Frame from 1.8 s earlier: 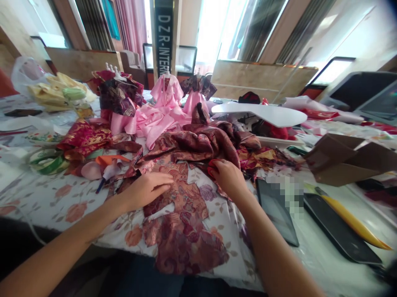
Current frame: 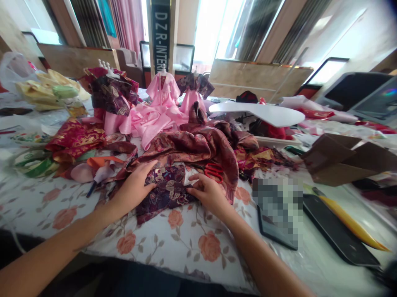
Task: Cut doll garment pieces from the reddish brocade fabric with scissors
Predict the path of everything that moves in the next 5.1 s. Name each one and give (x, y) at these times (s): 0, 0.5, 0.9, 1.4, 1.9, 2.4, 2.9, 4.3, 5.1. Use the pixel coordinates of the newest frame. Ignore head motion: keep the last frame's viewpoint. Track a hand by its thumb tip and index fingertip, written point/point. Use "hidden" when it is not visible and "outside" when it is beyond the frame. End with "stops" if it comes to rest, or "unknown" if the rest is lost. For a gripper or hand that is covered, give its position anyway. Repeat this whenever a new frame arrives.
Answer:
left hand: (154, 182)/(158, 160) (181, 207)/(188, 189) (181, 209)/(191, 192) (184, 221)/(194, 197) (180, 188)/(185, 178) (186, 194)/(189, 179) (188, 193)/(188, 174) (152, 206)/(163, 191) (156, 213)/(166, 199)
right hand: (189, 190)/(189, 183) (200, 185)/(195, 180) (197, 195)/(192, 187) (199, 197)/(191, 190) (193, 194)/(192, 187) (198, 198)/(191, 191) (199, 197)/(191, 192) (179, 208)/(173, 209) (188, 221)/(178, 211)

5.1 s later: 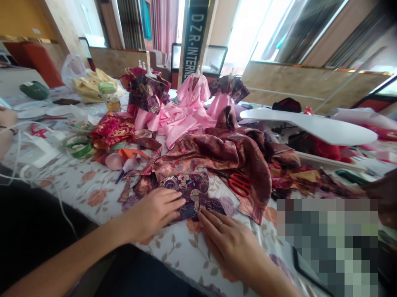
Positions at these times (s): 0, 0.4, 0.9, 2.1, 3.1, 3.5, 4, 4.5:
reddish brocade fabric: (206, 163) (205, 164) (205, 166) (211, 166) (210, 164) (209, 163) (210, 165) (215, 170)
left hand: (177, 213)/(187, 201) (169, 166)/(177, 162) (168, 219)/(182, 189) (196, 212)/(205, 198) (202, 202)/(205, 187) (204, 203)/(207, 186) (159, 174)/(163, 167) (176, 173)/(184, 166)
right hand: (208, 229)/(198, 216) (203, 223)/(197, 219) (209, 224)/(199, 220) (206, 228)/(199, 218) (214, 217)/(205, 208) (214, 214)/(204, 205) (221, 222)/(207, 219) (228, 252)/(214, 250)

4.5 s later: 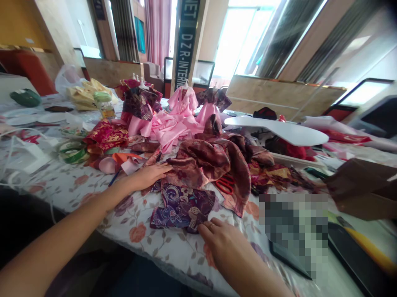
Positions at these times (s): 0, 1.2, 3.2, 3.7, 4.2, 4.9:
reddish brocade fabric: (202, 170) (198, 173) (191, 175) (193, 177) (194, 175) (197, 171)
red-handled scissors: (222, 183) (222, 183) (232, 191) (202, 195) (191, 189) (201, 189)
left hand: (167, 174)/(174, 168) (158, 195)/(150, 180) (158, 190)/(159, 172) (157, 184)/(155, 181) (171, 186)/(171, 181) unknown
right hand: (213, 241)/(201, 241) (170, 219)/(174, 215) (233, 194)/(235, 195) (192, 195)/(199, 197) (184, 189)/(189, 188) (191, 185)/(193, 186)

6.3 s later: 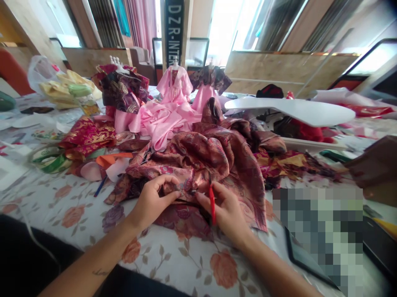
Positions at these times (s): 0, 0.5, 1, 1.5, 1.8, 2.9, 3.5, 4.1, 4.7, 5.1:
red-handled scissors: (212, 198) (219, 210) (213, 209) (205, 208) (203, 211) (198, 208) (197, 206) (197, 207) (196, 206) (195, 209)
left hand: (180, 191)/(179, 185) (177, 189)/(174, 175) (177, 193)/(173, 176) (176, 192)/(172, 175) (174, 192)/(171, 172) (172, 196)/(171, 174) (174, 198)/(173, 174) (170, 189)/(168, 170) stops
right hand: (198, 195)/(203, 196) (201, 207)/(212, 228) (199, 205)/(206, 231) (190, 205)/(203, 227) (187, 208)/(203, 228) (184, 205)/(201, 225) (182, 206)/(200, 224) (182, 203)/(201, 221) (182, 202)/(200, 222) (179, 205)/(197, 221)

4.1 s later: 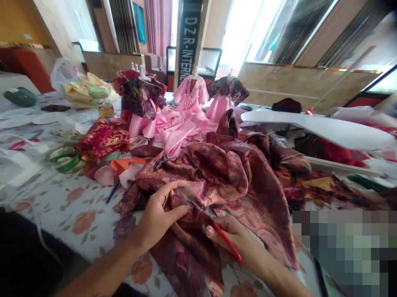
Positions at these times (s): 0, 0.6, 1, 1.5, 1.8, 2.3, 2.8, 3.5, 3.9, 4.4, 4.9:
reddish brocade fabric: (212, 183) (211, 183) (210, 184) (210, 184) (208, 185) (207, 185) (205, 184) (204, 184) stops
red-handled scissors: (218, 230) (218, 230) (216, 233) (217, 232) (213, 231) (215, 225) (205, 218) (203, 216) (200, 215) stops
left hand: (187, 205)/(184, 183) (184, 204)/(182, 183) (184, 204)/(182, 182) (180, 200)/(180, 185) (182, 202)/(182, 185) (174, 188)/(173, 176) (176, 187)/(171, 166) (177, 189)/(172, 167) (177, 190)/(172, 167) (177, 190)/(172, 166) (173, 185)/(168, 166)
right hand: (203, 225)/(221, 246) (204, 225)/(220, 248) (200, 228)/(216, 246) (199, 226)/(216, 243) (194, 229)/(213, 241) (195, 219)/(213, 234) (189, 214)/(206, 230) (187, 214)/(204, 228) (184, 212)/(201, 228) stops

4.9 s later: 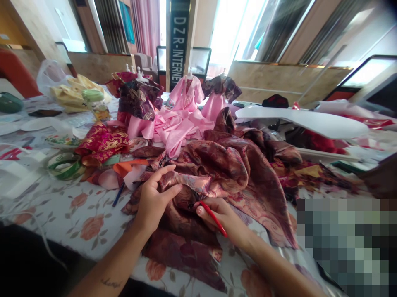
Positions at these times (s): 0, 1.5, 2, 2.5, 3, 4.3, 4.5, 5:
red-handled scissors: (207, 210) (202, 204) (201, 203) (203, 205) (200, 203) (199, 200) stops
left hand: (180, 184)/(174, 165) (180, 181)/(172, 162) (179, 181)/(170, 161) (176, 179)/(172, 162) stops
right hand: (193, 208)/(209, 223) (187, 205)/(200, 218) (186, 203)/(190, 218) (188, 206)/(205, 218) (184, 204)/(202, 214) (184, 199)/(202, 212) (184, 201)/(200, 212) (182, 199)/(197, 211)

